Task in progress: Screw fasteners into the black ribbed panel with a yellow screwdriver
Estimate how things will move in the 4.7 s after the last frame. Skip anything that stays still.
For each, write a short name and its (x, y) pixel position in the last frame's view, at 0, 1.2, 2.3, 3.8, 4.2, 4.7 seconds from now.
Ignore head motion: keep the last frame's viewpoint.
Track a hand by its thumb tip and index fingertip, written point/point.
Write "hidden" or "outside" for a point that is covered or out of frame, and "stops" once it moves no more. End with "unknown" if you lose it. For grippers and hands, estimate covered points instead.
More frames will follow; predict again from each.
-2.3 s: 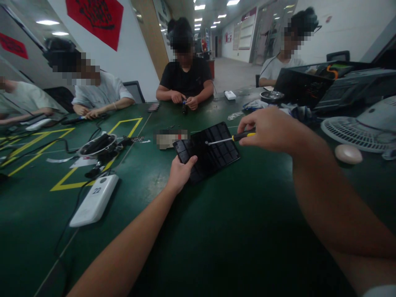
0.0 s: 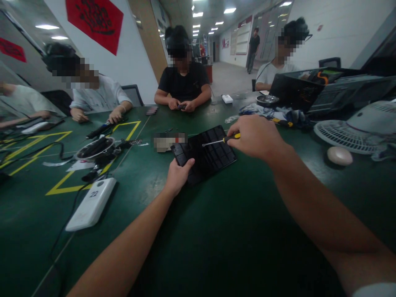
right hand: (230, 139)/(228, 138) (233, 140)/(226, 136) (233, 138)/(225, 135) (231, 137)/(236, 143) (240, 141)/(235, 137) (232, 139)/(228, 137)

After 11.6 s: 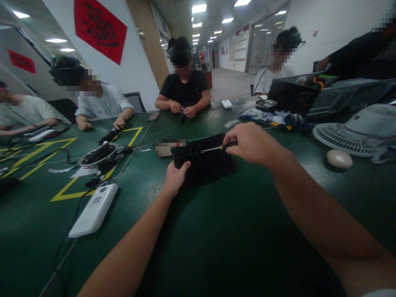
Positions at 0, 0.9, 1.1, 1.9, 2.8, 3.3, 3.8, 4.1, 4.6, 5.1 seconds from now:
right hand: (230, 148)/(223, 147) (228, 148)/(224, 147) (226, 146)/(226, 147) (235, 143)/(231, 139) (226, 147)/(228, 149) (225, 148)/(227, 148) (228, 150)/(222, 148) (224, 147)/(226, 147) (227, 154)/(224, 152) (232, 142)/(228, 142)

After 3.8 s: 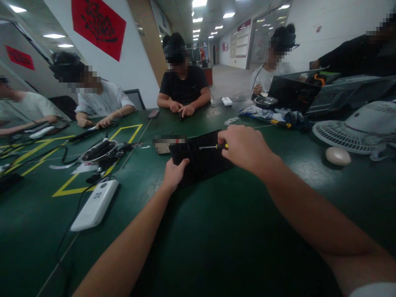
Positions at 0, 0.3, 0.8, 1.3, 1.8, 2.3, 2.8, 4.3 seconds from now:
yellow and black screwdriver: (220, 146) (220, 145) (223, 149) (225, 139) (220, 144) stops
right hand: (226, 146)/(221, 145) (222, 143)/(224, 144) (225, 150)/(222, 148) (230, 138)/(227, 139) (224, 143)/(221, 144) (226, 146)/(220, 145) stops

